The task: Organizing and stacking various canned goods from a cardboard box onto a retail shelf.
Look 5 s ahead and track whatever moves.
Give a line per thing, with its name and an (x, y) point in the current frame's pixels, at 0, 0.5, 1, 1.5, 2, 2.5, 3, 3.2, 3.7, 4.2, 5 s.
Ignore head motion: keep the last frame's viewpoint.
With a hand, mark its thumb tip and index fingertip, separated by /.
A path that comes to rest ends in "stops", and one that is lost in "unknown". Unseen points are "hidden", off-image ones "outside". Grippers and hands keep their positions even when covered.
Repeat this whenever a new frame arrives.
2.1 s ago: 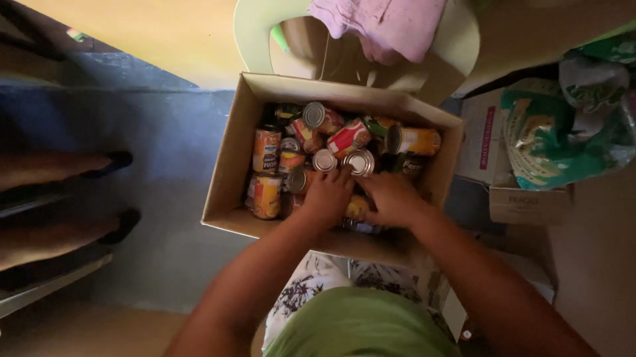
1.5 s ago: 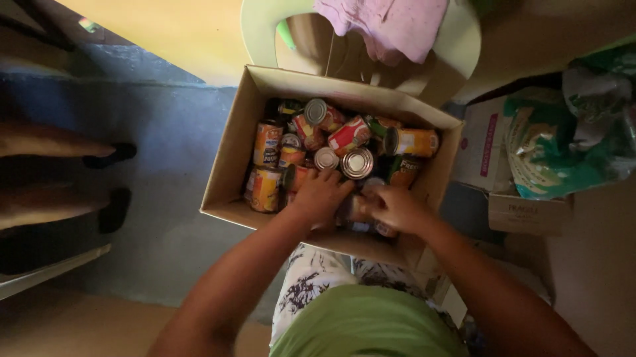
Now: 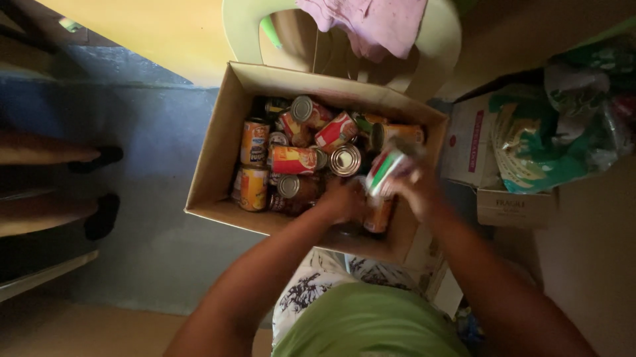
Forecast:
red Young's Town sardine can: (389, 171) (389, 158) (379, 171) (386, 170) (380, 176) (371, 180) (380, 176) (383, 179) (374, 173) (454, 47) outside
red Young's Town sardine can: hidden hidden hidden hidden hidden hidden hidden hidden hidden (310, 54) outside
red and yellow Lucky 7 can: (295, 160) (295, 160) (319, 157) (325, 208) (325, 208) (325, 208) (325, 208) (325, 208) (325, 208) (325, 208) hidden
left hand: (358, 212)/(362, 201) (344, 169)/(348, 172) (324, 171)/(312, 142) (295, 164)/(298, 149) (297, 188)/(295, 184) (300, 209)/(298, 208) (306, 211)/(304, 210) (298, 210)/(294, 206) (293, 209)/(285, 184) (308, 82)/outside outside
right hand: (384, 189)/(376, 172) (379, 171)/(379, 151) (369, 191)/(377, 159) (377, 187)/(384, 157) (372, 188)/(378, 167) (363, 196)/(367, 174) (369, 189)/(375, 167) (375, 189)/(379, 173) (379, 184)/(374, 167) (441, 77)/(489, 11) outside

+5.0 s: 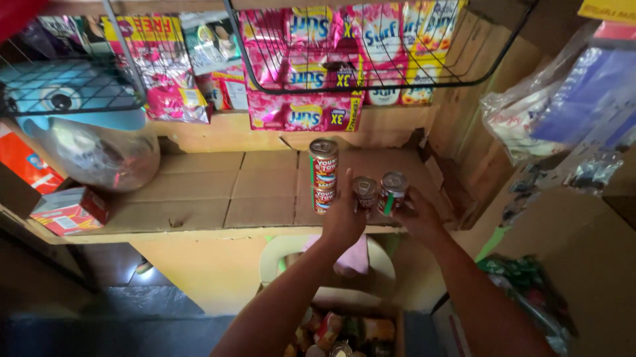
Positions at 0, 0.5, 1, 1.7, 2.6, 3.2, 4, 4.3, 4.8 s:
red Young's Town sardine can: (393, 192) (401, 190) (405, 191) (407, 159) (369, 169) (367, 194) hidden outside outside
red Young's Town sardine can: (365, 195) (376, 197) (379, 196) (373, 193) (363, 204) (361, 235) outside outside outside
red Young's Town sardine can: (323, 163) (323, 163) (323, 163) (323, 163) (315, 169) (328, 202) hidden outside outside
red Young's Town sardine can: (324, 197) (324, 197) (324, 197) (324, 197) (316, 203) (326, 244) hidden outside outside
left hand: (366, 210)/(346, 170) (386, 221)/(354, 184) (376, 222)/(353, 180) (374, 217)/(359, 191) (322, 200)/(290, 182) (332, 235)/(322, 209) outside outside outside
right hand: (390, 212)/(397, 185) (391, 214)/(403, 182) (393, 213)/(402, 185) (396, 181)/(399, 163) (357, 195)/(367, 171) (363, 223)/(370, 200) outside outside outside

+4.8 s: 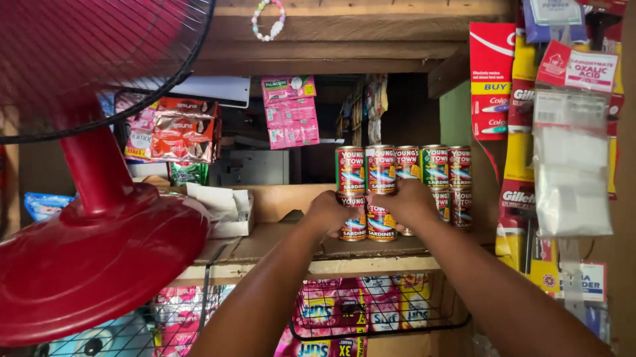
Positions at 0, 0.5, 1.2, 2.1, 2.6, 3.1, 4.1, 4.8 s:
red Young's Town sardine can: (382, 170) (380, 168) (394, 164) (394, 164) (394, 164) hidden hidden hidden
red Young's Town sardine can: (382, 218) (379, 214) (394, 199) (394, 199) (394, 199) hidden hidden hidden
red Young's Town sardine can: (352, 218) (352, 215) (349, 208) (357, 198) (357, 191) hidden hidden hidden
left hand: (363, 211)/(353, 208) (363, 211)/(342, 198) (353, 208)/(331, 192) (355, 213)/(344, 206) (356, 222)/(352, 213) (363, 324)/(369, 306) outside outside
right hand: (369, 200)/(384, 199) (374, 219)/(394, 186) (362, 226)/(370, 227) (362, 231)/(364, 227) (365, 229)/(367, 225) (380, 311)/(380, 299) outside outside

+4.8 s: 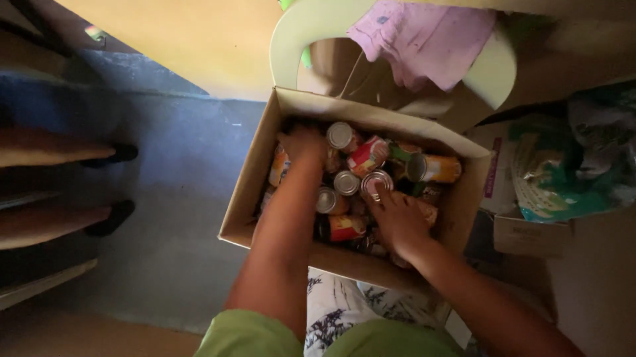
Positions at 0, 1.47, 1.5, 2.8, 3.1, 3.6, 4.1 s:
red and yellow Lucky 7 can: hidden (334, 137) (333, 137) outside outside outside outside
red and yellow Lucky 7 can: (368, 156) (368, 156) (368, 156) outside outside outside outside
orange-labelled can: (436, 169) (426, 166) (423, 163) (369, 209) stops
left hand: (317, 137)/(312, 132) (342, 142)/(315, 124) (342, 142)/(316, 125) outside outside outside outside
right hand: (381, 230)/(365, 192) (383, 199)/(381, 169) (379, 196)/(376, 167) (477, 39)/outside outside outside outside

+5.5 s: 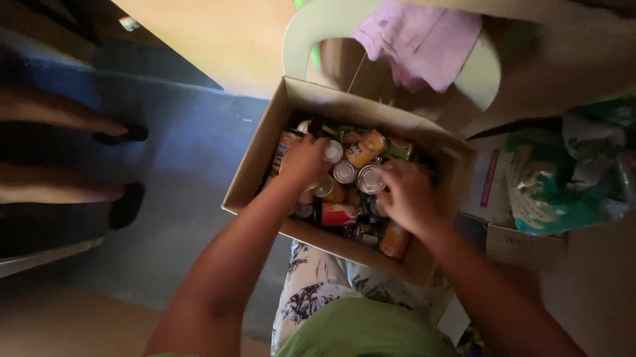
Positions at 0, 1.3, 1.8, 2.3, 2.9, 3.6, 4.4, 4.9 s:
red and yellow Lucky 7 can: (328, 154) (322, 149) (349, 87) outside outside outside hidden hidden
yellow and blue Argentina can: hidden (372, 155) (392, 140) outside outside outside stops
red and yellow Lucky 7 can: (338, 214) (338, 214) (338, 214) (338, 214) (338, 214) (338, 214) (338, 214) (333, 174)
left hand: (329, 164)/(332, 140) (297, 155)/(320, 142) (324, 72)/(338, 45) outside outside outside (384, 68)/(403, 29) (311, 168)/(307, 147)
right hand: (381, 188)/(378, 167) (397, 144)/(378, 136) (392, 136)/(385, 93) outside outside outside (504, 43)/outside (356, 179)/(339, 155)

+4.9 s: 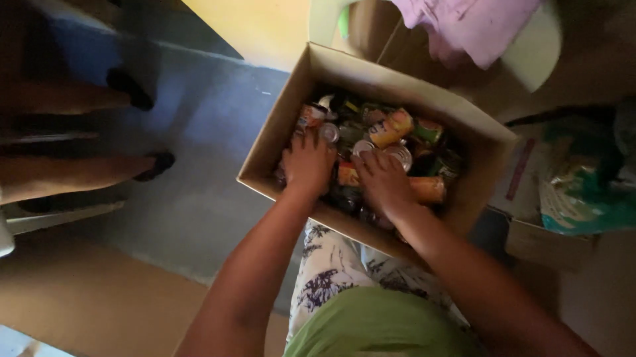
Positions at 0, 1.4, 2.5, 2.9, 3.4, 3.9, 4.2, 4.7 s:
red and yellow Lucky 7 can: (351, 175) outside outside outside outside outside outside outside
left hand: (327, 165)/(324, 144) outside outside outside outside outside outside outside
right hand: (371, 179)/(356, 155) outside outside outside outside outside outside outside

